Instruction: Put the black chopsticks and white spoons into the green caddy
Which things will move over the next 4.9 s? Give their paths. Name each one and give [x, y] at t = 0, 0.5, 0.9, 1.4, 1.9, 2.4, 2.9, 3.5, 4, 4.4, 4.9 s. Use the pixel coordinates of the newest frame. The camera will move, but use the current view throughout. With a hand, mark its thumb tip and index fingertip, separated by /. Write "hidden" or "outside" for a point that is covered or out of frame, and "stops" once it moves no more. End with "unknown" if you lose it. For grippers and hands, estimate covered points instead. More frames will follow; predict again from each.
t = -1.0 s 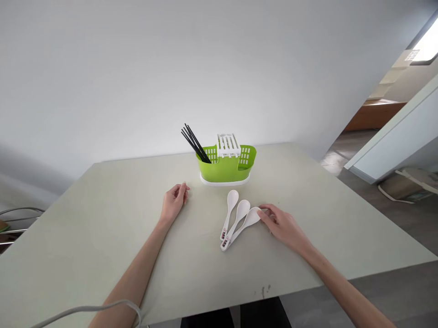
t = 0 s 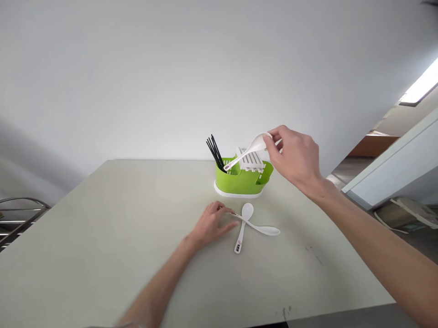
white spoon: [248, 151] [233, 156] [225, 159] [216, 162] stops
white spoon: [257, 227] [260, 231] [258, 230] [252, 210] [245, 167] [230, 168] [220, 166] stops
white spoon: [243, 226] [243, 226] [243, 226] [243, 226] [243, 226] [243, 226] [243, 226] [242, 246] [248, 149] [229, 170] [286, 165]
left hand: [236, 224]/[234, 214] [242, 232]/[248, 228] [242, 231]/[244, 229] [235, 219]/[242, 213] [228, 210]/[222, 193] [227, 212]/[226, 203] [226, 215]/[228, 208] [224, 212]/[226, 208] [221, 210]/[222, 207] [221, 211]/[224, 209] [222, 211]/[225, 210]
right hand: [266, 137]/[266, 142] [224, 160]/[222, 161] [217, 164]/[218, 159] [261, 198]/[259, 199] [264, 156]/[263, 161] [239, 164]/[235, 164] [231, 174]/[228, 173] [234, 220]/[232, 221] [251, 136]/[245, 135] [234, 163]/[226, 166] [229, 177]/[226, 166]

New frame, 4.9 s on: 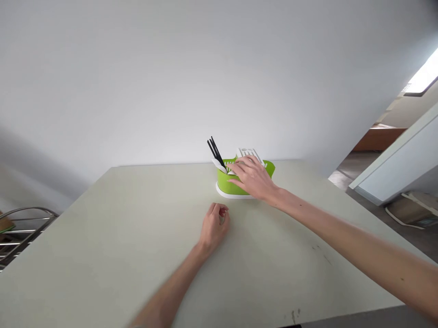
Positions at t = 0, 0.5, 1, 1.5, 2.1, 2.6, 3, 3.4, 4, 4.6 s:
green utensil caddy: [241, 181] [244, 180] [263, 175] [284, 170] [289, 169] stops
left hand: [225, 213]/[229, 212] [227, 213]/[229, 213] [227, 213]/[230, 214] [228, 212]/[229, 212] [228, 210]/[228, 210] [223, 203]/[222, 203] stops
right hand: [231, 178]/[227, 168] [244, 180]/[238, 157] [270, 176]/[265, 154] [296, 172]/[290, 150] [281, 217]/[278, 193] [270, 221]/[265, 205] [271, 219]/[265, 205] stops

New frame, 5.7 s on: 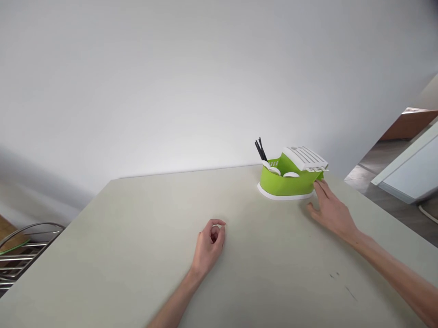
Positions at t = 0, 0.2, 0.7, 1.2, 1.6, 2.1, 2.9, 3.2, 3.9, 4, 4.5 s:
green utensil caddy: [292, 179] [283, 181] [254, 193] [243, 199] stops
bunch of black chopsticks: [261, 151] [261, 151] [261, 151] [261, 151] [261, 151] [261, 151] [206, 175] [209, 176] [163, 150] [154, 166] [121, 254]
left hand: [224, 227]/[226, 228] [225, 227]/[226, 228] [227, 227]/[227, 227] [231, 236]/[234, 236] [232, 237]/[235, 237] [232, 234]/[231, 229] [205, 155]/[195, 162] [216, 153]/[211, 168] [132, 136]/[129, 138] [127, 143]/[120, 147] [150, 207]/[138, 215]
right hand: [310, 200]/[312, 180] [299, 206]/[305, 182] [272, 219]/[273, 194] [264, 227]/[261, 203] [271, 228]/[263, 217] [263, 239]/[259, 246] stops

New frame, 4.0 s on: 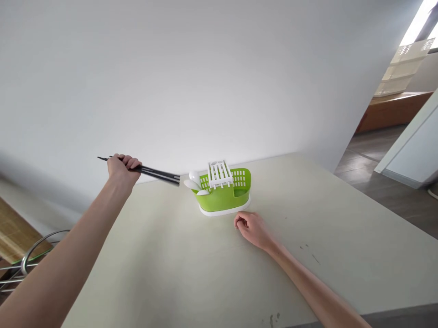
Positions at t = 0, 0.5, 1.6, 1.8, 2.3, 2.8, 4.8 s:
bunch of black chopsticks: [142, 169] [121, 241] [107, 275] stops
white spoon: [203, 192] [203, 192] [203, 192] [203, 192] [201, 187] [200, 183] hidden
left hand: [124, 155]/[118, 158] [148, 207]/[137, 214] [125, 214]/[132, 212] [125, 203]/[136, 200] [208, 193]/[204, 174] [197, 168]/[200, 169] unknown

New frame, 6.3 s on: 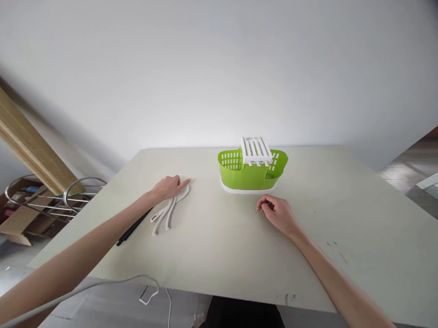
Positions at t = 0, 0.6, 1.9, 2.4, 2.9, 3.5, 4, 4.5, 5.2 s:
green utensil caddy: [252, 170] [252, 170] [188, 158] [175, 158] stops
bunch of black chopsticks: [133, 228] [133, 228] [133, 228] [133, 228] [133, 228] [133, 228] [136, 221] [138, 214] [121, 216]
left hand: [191, 181]/[180, 190] [188, 156]/[183, 165] [184, 144]/[182, 135] [202, 169]/[204, 162] [233, 190]/[231, 199] [171, 198]/[170, 206] [134, 231]/[127, 221] [129, 232]/[134, 228] [118, 227]/[119, 226]
right hand: [264, 206]/[259, 211] [264, 206]/[259, 211] [264, 205]/[259, 210] [263, 206]/[259, 211] [262, 206]/[258, 211] [265, 206]/[259, 211] [270, 225]/[264, 227] [282, 252]/[276, 255] [285, 252]/[277, 254]

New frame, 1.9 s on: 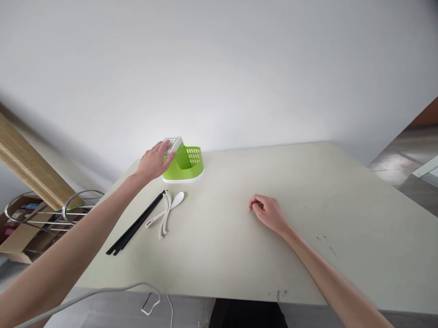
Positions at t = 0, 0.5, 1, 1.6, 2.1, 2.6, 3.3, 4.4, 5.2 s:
green utensil caddy: [181, 165] [169, 166] stops
bunch of black chopsticks: [137, 225] [137, 225] [137, 225] [137, 225] [132, 230] [135, 224] [117, 227] [215, 215] [221, 220]
left hand: [175, 153]/[173, 144] [192, 176]/[194, 169] [224, 193]/[223, 202] [163, 206]/[163, 214] [131, 241]/[124, 231] [126, 243]/[131, 238] [116, 238]/[117, 237] [205, 230]/[203, 230] [171, 213]/[158, 213]
right hand: [255, 206]/[251, 211] [255, 207]/[251, 212] [255, 207]/[251, 212] [257, 207]/[252, 212] [262, 225]/[257, 227] [274, 250]/[269, 254] [277, 250]/[270, 253] [280, 246]/[272, 251] [280, 247]/[271, 253]

